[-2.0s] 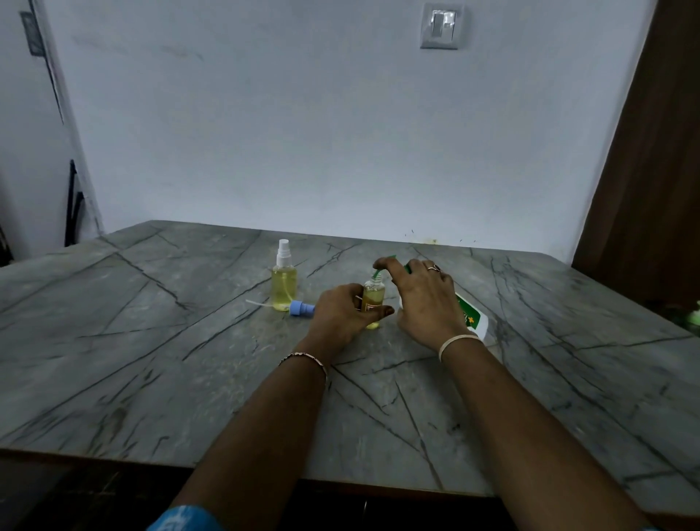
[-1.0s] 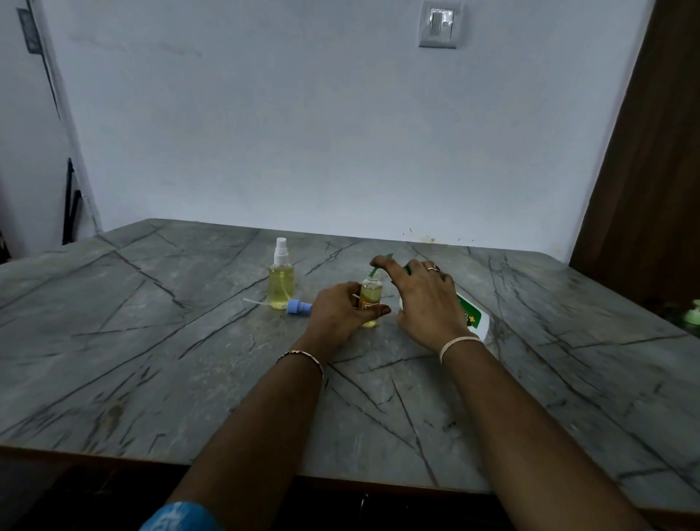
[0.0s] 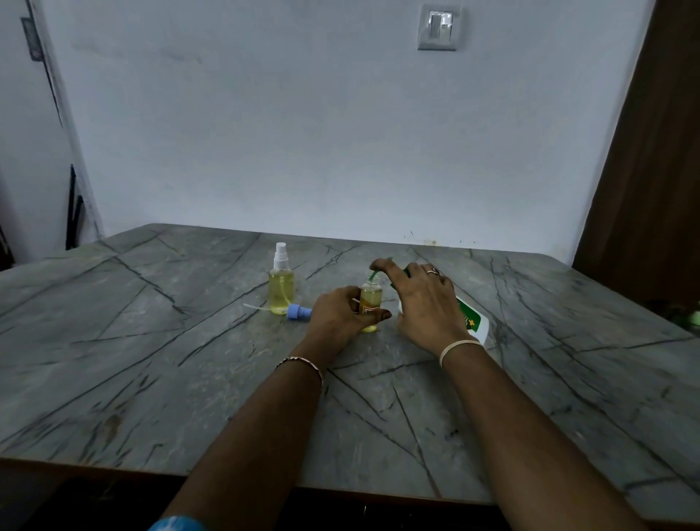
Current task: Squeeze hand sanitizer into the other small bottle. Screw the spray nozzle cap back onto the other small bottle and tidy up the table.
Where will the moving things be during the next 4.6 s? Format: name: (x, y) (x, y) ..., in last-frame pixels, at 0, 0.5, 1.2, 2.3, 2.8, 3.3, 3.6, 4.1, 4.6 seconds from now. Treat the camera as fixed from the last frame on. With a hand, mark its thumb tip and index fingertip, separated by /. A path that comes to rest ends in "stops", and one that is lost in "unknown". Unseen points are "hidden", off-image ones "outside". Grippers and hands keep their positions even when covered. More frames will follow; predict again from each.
white sanitizer bottle with green pump: (452, 310) (450, 308) (452, 311) (450, 309) (446, 300) (465, 291) stops
small clear bottle with red label: (370, 308) (371, 307) (370, 307) (370, 307) (371, 305) (371, 305) (371, 305) (372, 308) (311, 310)
left hand: (391, 311)/(369, 298) (391, 311)/(370, 300) (390, 311)/(370, 302) (391, 310)/(371, 299) (392, 310)/(370, 301) (389, 314)/(370, 302) (387, 315)/(369, 301) (387, 318)/(368, 303) (329, 324)/(312, 307)
right hand: (399, 308)/(378, 258) (398, 307)/(379, 259) (401, 305)/(378, 257) (399, 301)/(378, 256) (415, 292)/(418, 220) (444, 273)/(471, 234) (438, 271)/(469, 242) (459, 251)/(512, 237) (358, 278)/(363, 256)

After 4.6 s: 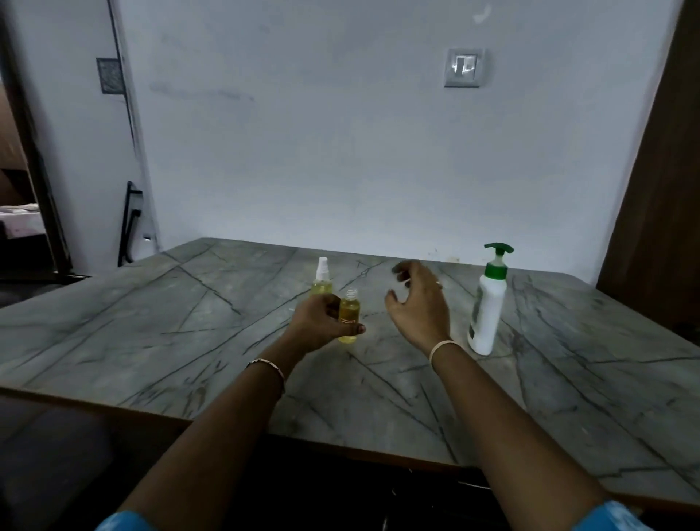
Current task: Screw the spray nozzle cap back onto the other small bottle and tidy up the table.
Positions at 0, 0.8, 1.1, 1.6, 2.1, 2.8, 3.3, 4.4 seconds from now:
small clear bottle with red label: (349, 316) (302, 319) (301, 319) (331, 317) (362, 302) (364, 307) stops
blue spray nozzle cap with tube: (335, 317) (334, 317) (339, 314) (388, 274) (403, 270) (419, 257) (401, 243) (368, 280)
left hand: (365, 328)/(350, 314) (319, 328)/(303, 309) (317, 328)/(300, 307) (348, 327)/(331, 309) (376, 313)/(359, 295) (374, 318)/(361, 300) (373, 318)/(360, 298) (382, 313)/(367, 300)
right hand: (390, 291)/(394, 272) (325, 321)/(334, 309) (327, 321)/(338, 314) (376, 277)/(377, 273) (398, 261)/(400, 257) (406, 259)/(414, 251) (389, 244)/(400, 233) (368, 283)/(366, 261)

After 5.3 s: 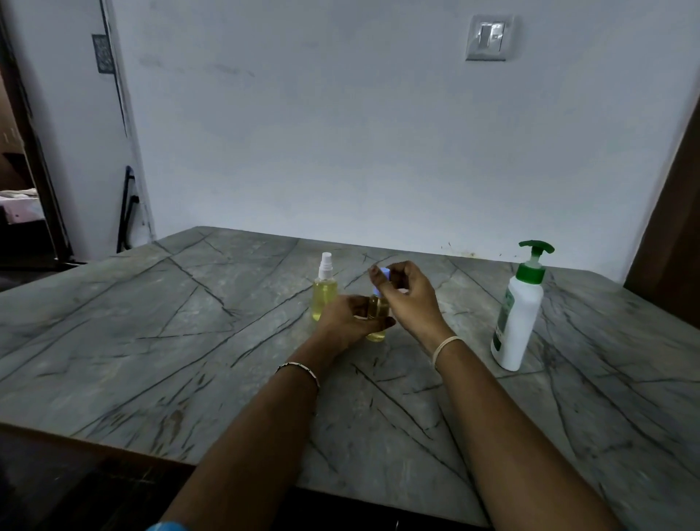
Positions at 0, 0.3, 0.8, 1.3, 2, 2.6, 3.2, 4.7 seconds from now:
small clear bottle with red label: (377, 315) (378, 315) (378, 315) (377, 315) (377, 316) (378, 315) (378, 315) (381, 301)
left hand: (393, 320)/(382, 307) (394, 319)/(381, 307) (393, 320)/(378, 304) (393, 320)/(378, 306) (394, 325)/(382, 309) (392, 323)/(378, 306) (388, 323)/(378, 310) (340, 308)/(316, 286)
right hand: (372, 269)/(380, 275) (414, 264)/(395, 271) (407, 274)/(391, 270) (396, 277)/(384, 268) (376, 287)/(376, 273) (371, 285)/(381, 276) (374, 285)/(385, 276) (368, 313)/(378, 295)

